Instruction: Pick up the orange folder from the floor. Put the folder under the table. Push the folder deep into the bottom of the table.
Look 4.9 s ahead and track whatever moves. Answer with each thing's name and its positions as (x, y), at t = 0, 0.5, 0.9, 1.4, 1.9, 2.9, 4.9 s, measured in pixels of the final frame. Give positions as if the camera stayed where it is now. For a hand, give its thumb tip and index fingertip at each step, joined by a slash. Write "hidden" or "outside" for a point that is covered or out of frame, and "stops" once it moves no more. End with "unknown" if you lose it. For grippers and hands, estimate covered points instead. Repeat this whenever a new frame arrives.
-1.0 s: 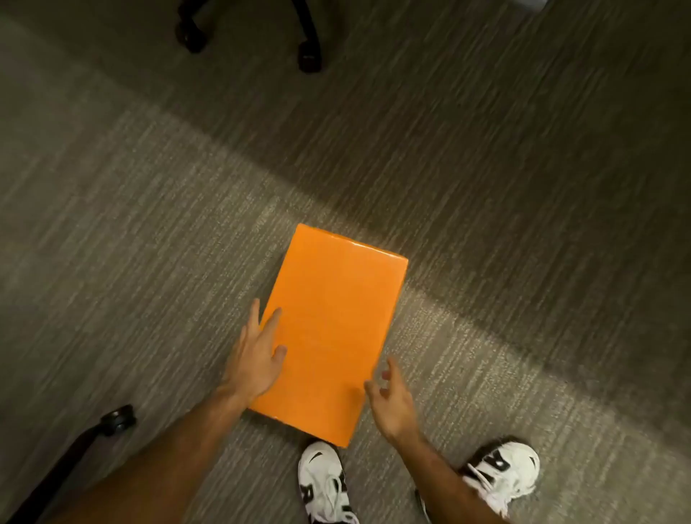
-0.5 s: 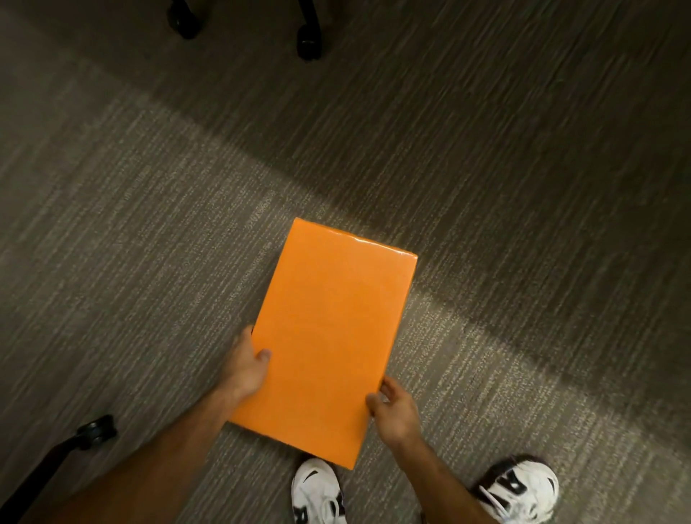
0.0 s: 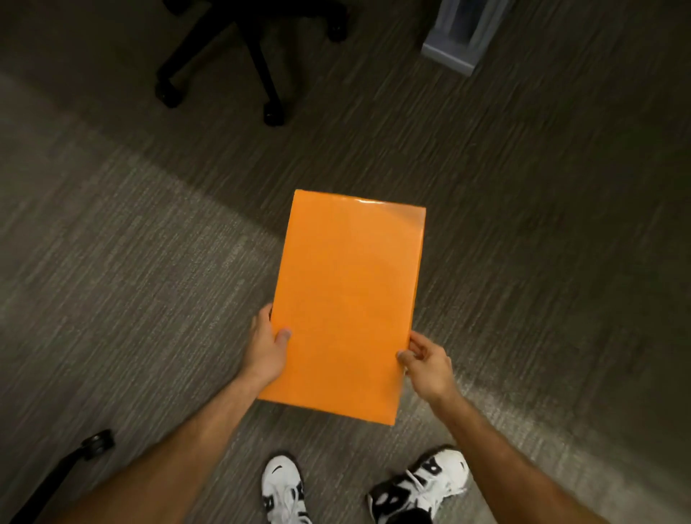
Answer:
orange box-shaped folder: (345, 305) (474, 185) (505, 146) (498, 144) (501, 135) (524, 89) (522, 79)
left hand: (286, 327)/(272, 304) (398, 200)/(377, 175) (443, 154)/(428, 135) (467, 141)/(465, 119) (480, 186)/(490, 149) (511, 119)/(517, 84) (500, 113)/(492, 68)
right hand: (400, 352)/(403, 332) (530, 253)/(531, 239) (534, 199)/(530, 192) (530, 167)/(540, 158) (481, 188)/(496, 166) (512, 119)/(527, 101) (509, 111)/(551, 92)

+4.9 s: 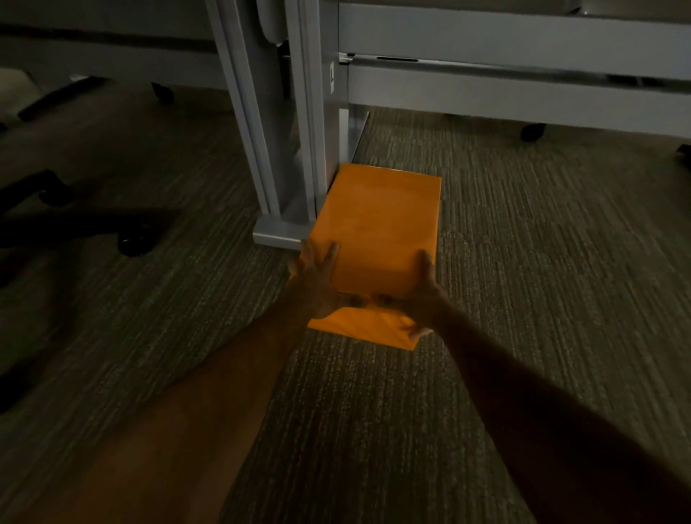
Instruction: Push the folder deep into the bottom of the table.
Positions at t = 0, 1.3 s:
left hand: (369, 298)/(335, 241) (348, 284)/(342, 272)
right hand: (381, 291)/(426, 252) (417, 310)/(425, 277)

